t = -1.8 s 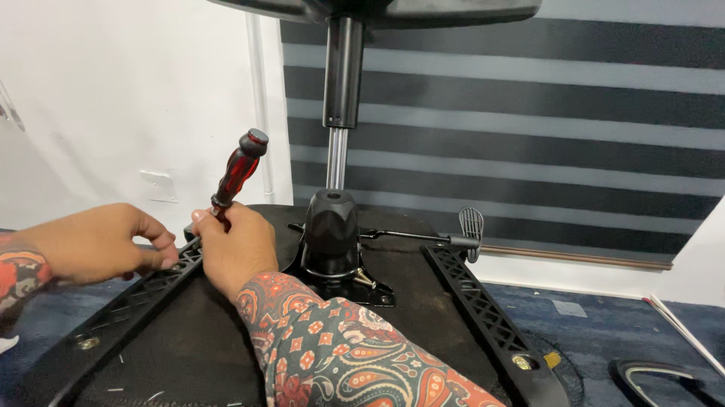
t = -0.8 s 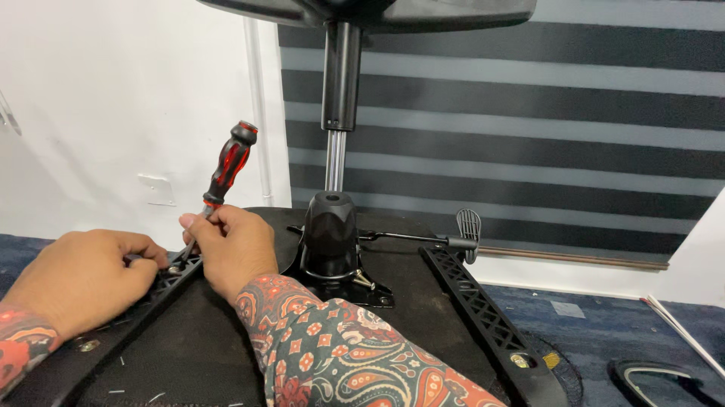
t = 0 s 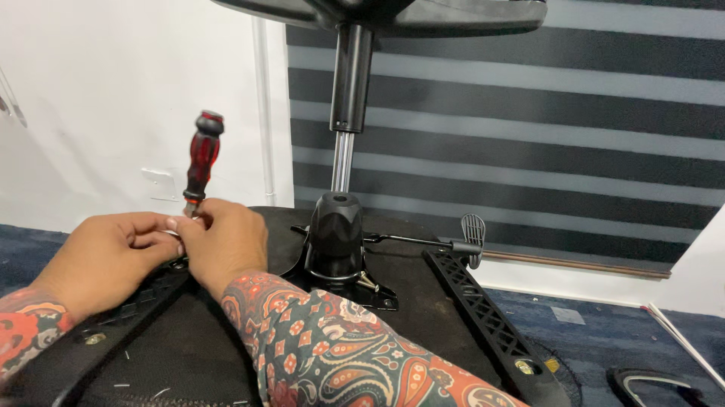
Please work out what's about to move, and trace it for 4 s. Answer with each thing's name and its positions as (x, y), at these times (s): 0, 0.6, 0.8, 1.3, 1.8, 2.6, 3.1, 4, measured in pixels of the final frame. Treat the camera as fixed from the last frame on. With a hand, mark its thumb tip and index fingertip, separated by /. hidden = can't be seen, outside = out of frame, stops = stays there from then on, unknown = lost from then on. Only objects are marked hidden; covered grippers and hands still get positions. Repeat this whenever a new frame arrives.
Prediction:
red and black screwdriver: (196, 187) (168, 181) (181, 181) (184, 184) (185, 184) (171, 184) (176, 181) (192, 186)
left hand: (177, 244)/(179, 232) (167, 242)/(168, 225) (171, 242)/(162, 225) (168, 248)/(160, 227) (172, 242)/(156, 214) (168, 246)/(160, 219) (169, 244)/(165, 219) (180, 238)/(173, 193)
right hand: (172, 219)/(191, 222) (167, 226)/(173, 207) (165, 226)/(179, 213) (171, 229)/(179, 217) (167, 225)/(178, 224) (158, 226)/(169, 225) (165, 223)/(173, 226) (176, 215)/(176, 231)

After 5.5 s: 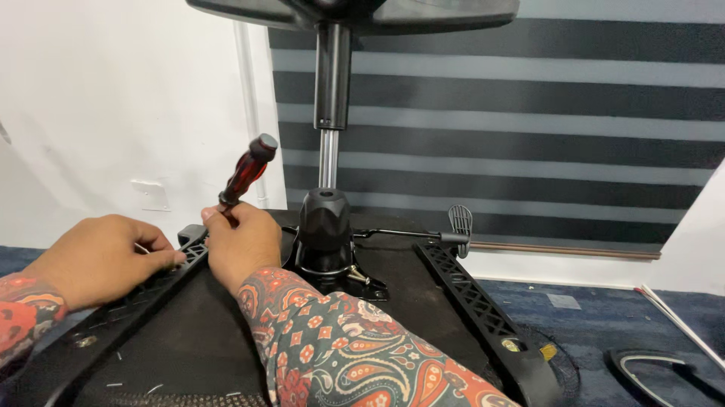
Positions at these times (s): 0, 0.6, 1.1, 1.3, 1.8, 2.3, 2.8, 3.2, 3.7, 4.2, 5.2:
red and black screwdriver: (233, 192) (236, 199) (233, 206) (231, 199) (217, 192) (194, 188) (186, 188) (185, 190) (242, 194) (222, 214) (244, 214)
left hand: (165, 262)/(150, 269) (151, 263)/(160, 268) (150, 261)/(167, 262) (155, 259)/(175, 261) (148, 265)/(167, 261) (166, 256)/(167, 256) (176, 247)/(175, 242) (177, 245)/(174, 244) (171, 253)/(170, 260) (168, 258)/(172, 261) (163, 264)/(166, 262)
right hand: (207, 211)/(212, 218) (210, 217)/(213, 224) (209, 219)/(211, 228) (204, 223)/(208, 232) (190, 223)/(193, 237) (173, 222)/(185, 239) (168, 223)/(173, 232) (163, 221)/(169, 232) (205, 217)/(210, 235) (191, 246)/(197, 259) (201, 233)/(199, 250)

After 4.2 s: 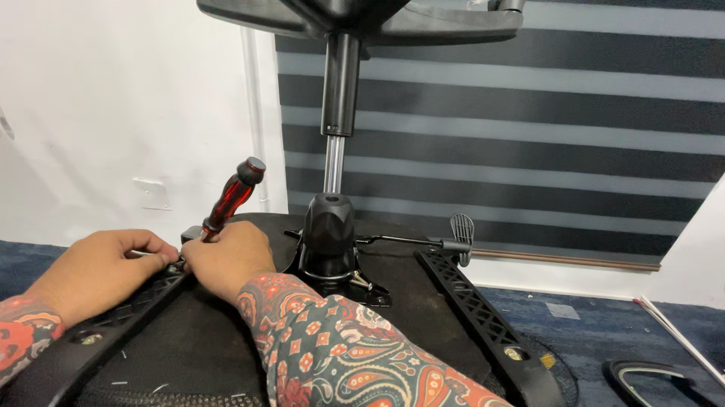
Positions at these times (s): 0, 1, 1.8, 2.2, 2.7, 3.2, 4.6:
red and black screwdriver: (221, 215) (243, 215) (249, 215) (242, 216) (241, 214) (239, 213) (190, 190)
right hand: (189, 247)/(195, 260) (200, 234)/(197, 251) (211, 230)/(203, 246) (203, 233)/(198, 249) (210, 229)/(202, 248) (200, 228)/(199, 249) (160, 212)/(189, 228)

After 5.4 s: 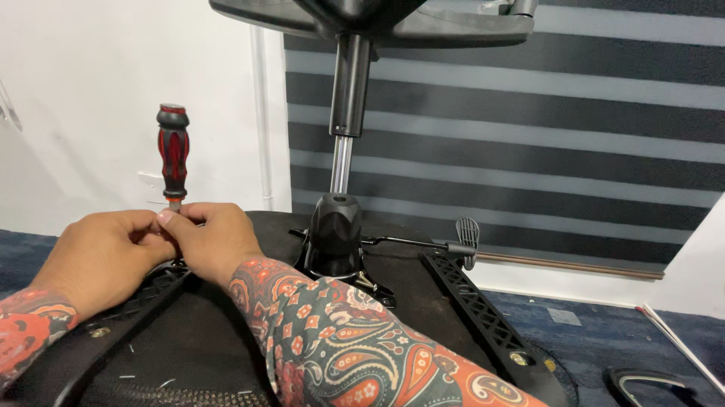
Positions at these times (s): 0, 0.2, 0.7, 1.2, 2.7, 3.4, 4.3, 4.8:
red and black screwdriver: (174, 181) (167, 178) (183, 184) (174, 184) (198, 186) (226, 182) (190, 183) (179, 188)
left hand: (170, 244)/(168, 233) (167, 245)/(169, 233) (181, 238)/(182, 226) (174, 238)/(176, 230) (177, 244)/(174, 248) (170, 247)/(175, 253) (174, 246)/(179, 254) (174, 256)/(170, 266)
right hand: (162, 216)/(167, 227) (163, 219)/(165, 223) (163, 218)/(167, 216) (159, 219)/(166, 220) (172, 220)/(179, 222) (196, 200)/(205, 212) (165, 216)/(182, 231) (156, 233)/(186, 227)

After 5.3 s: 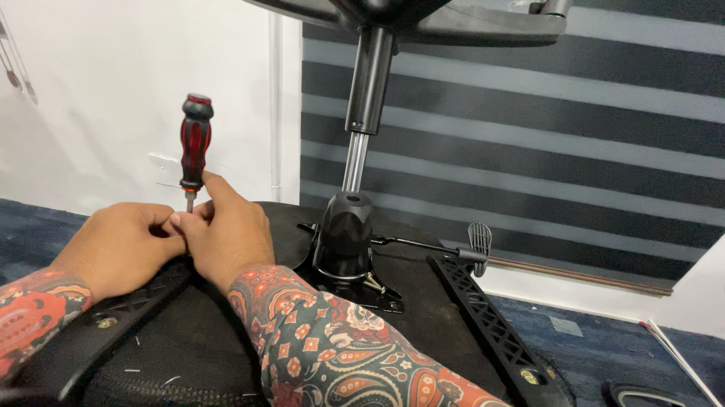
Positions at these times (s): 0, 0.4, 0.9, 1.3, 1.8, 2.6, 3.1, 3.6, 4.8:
red and black screwdriver: (193, 172) (203, 173) (205, 177) (184, 171) (199, 177) (185, 177) (171, 178) (185, 178) (177, 176)
left hand: (189, 238)/(179, 238) (187, 236)/(178, 240) (196, 237)/(194, 236) (185, 235)/(177, 228) (183, 240)/(176, 242) (170, 240)/(160, 246) (172, 244)/(174, 236) (167, 246)/(155, 245) (173, 244)/(167, 245)
right hand: (176, 217)/(195, 182) (184, 216)/(205, 174) (184, 215)/(212, 175) (175, 213)/(194, 173) (179, 213)/(198, 183) (161, 217)/(182, 189) (161, 220)/(170, 185) (159, 218)/(179, 198) (166, 219)/(177, 179)

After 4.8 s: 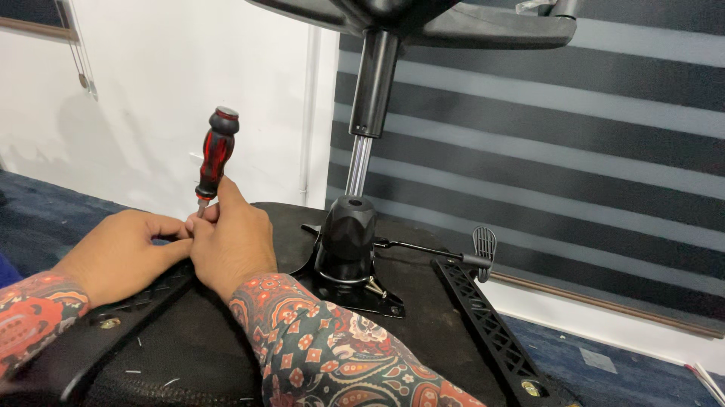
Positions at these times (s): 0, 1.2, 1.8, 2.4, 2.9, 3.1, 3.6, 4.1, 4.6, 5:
red and black screwdriver: (208, 180) (220, 182) (260, 183) (254, 203) (279, 205) (280, 216) (274, 224) (287, 214) (312, 208) (393, 199)
black plastic lattice armrest: (146, 301) (146, 301) (146, 301) (146, 301) (146, 301) (146, 301) (169, 292) (183, 289) (178, 287) hidden
left hand: (201, 244)/(195, 245) (197, 245)/(184, 252) (184, 246)/(189, 248) (180, 246)/(188, 246) (193, 250)/(186, 253) (194, 249)/(187, 249) (195, 248)/(191, 249) (213, 250)/(185, 250) (200, 228)/(188, 244) (301, 246)/(291, 250)
right hand: (196, 220)/(208, 182) (193, 216)/(216, 204) (230, 209)/(267, 178) (221, 214)/(255, 210) (253, 205)/(251, 220) (252, 212)/(247, 224) (270, 208)/(258, 219) (265, 208)/(262, 220) (288, 192)/(285, 206) (374, 168)/(367, 191)

